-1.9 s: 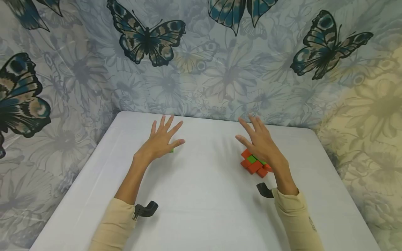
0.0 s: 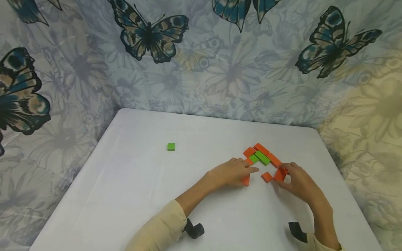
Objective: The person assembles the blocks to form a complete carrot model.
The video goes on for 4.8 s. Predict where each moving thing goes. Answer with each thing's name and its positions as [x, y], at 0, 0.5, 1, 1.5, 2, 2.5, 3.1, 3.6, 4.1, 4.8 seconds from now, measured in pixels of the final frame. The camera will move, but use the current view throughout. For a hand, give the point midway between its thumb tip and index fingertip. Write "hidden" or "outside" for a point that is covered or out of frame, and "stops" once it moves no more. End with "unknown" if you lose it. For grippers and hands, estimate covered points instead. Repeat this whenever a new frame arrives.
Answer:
orange rectangular block: [246, 180] [210, 162] [202, 168] [203, 169] stops
orange rectangular block: [280, 174] [241, 165] [216, 168] [210, 169] stops
orange rectangular block: [274, 160] [274, 160] [274, 160] [274, 160] [274, 160] [274, 160] [275, 161] [279, 166] [271, 161] [221, 169]
left hand: [257, 179] [216, 166] [206, 171] [206, 171] [208, 172] [211, 171] [212, 176] stops
right hand: [283, 177] [244, 165] [220, 170] [212, 172] [212, 172] [220, 165] [282, 168] [285, 169] [275, 164] [226, 172]

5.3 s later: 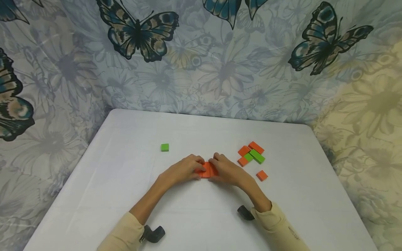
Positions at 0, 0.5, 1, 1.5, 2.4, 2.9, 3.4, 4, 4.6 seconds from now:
small orange square block: [243, 162] [243, 162] [243, 162] [243, 162] [238, 167] [233, 168] [204, 184] stops
right hand: [214, 173] [214, 172] [214, 173] [222, 167] [244, 171] [237, 171] [210, 189] [211, 192] [213, 195]

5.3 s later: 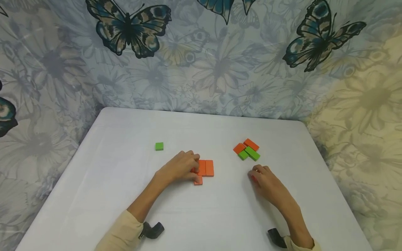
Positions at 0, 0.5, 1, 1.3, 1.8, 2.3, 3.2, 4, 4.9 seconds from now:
small orange square block: [254, 177] [250, 179] [214, 181] [207, 180] stops
orange rectangular block: [251, 144] [251, 144] [251, 144] [251, 144] [251, 144] [251, 144] [260, 152] [268, 151] [210, 188]
right hand: [258, 180] [254, 183] [218, 184] [212, 185] [211, 185] [216, 176] [268, 154] [276, 156] [218, 191]

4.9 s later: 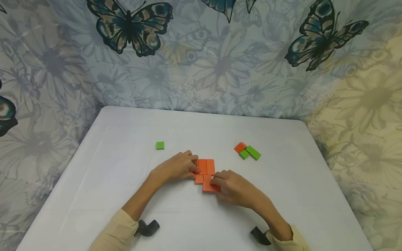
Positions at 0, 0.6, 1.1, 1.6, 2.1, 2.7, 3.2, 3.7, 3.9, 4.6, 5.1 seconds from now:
orange rectangular block: [211, 188] [204, 191] stops
orange triangular block: [240, 147] [240, 147] [240, 147] [240, 147] [240, 147] [236, 148] [230, 150] [228, 153] [226, 158] [207, 194] [204, 196]
right hand: [220, 191] [214, 201] [212, 198] [213, 198] [230, 167] [244, 149] [235, 153] [234, 155] [232, 161] [213, 196] [208, 197]

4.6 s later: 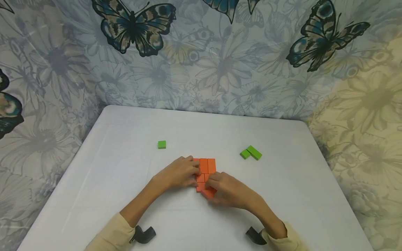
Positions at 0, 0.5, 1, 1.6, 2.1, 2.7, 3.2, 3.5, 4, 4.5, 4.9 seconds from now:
green rectangular block: [254, 153] [254, 153] [254, 153] [254, 153] [255, 153] [259, 156] [258, 157] [255, 150] [218, 149] [204, 153] [204, 155]
right hand: [214, 195] [210, 196] [209, 196] [212, 193] [254, 152] [264, 161] [265, 159] [262, 154] [226, 152] [211, 154] [210, 155]

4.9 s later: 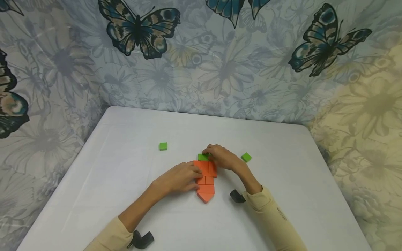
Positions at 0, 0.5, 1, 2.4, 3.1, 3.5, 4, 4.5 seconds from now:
small green square block: [246, 157] [246, 157] [246, 157] [249, 161] [236, 150] [221, 146] [216, 153] [215, 153]
right hand: [212, 157] [213, 157] [215, 158] [254, 161] [238, 152] [222, 150] stops

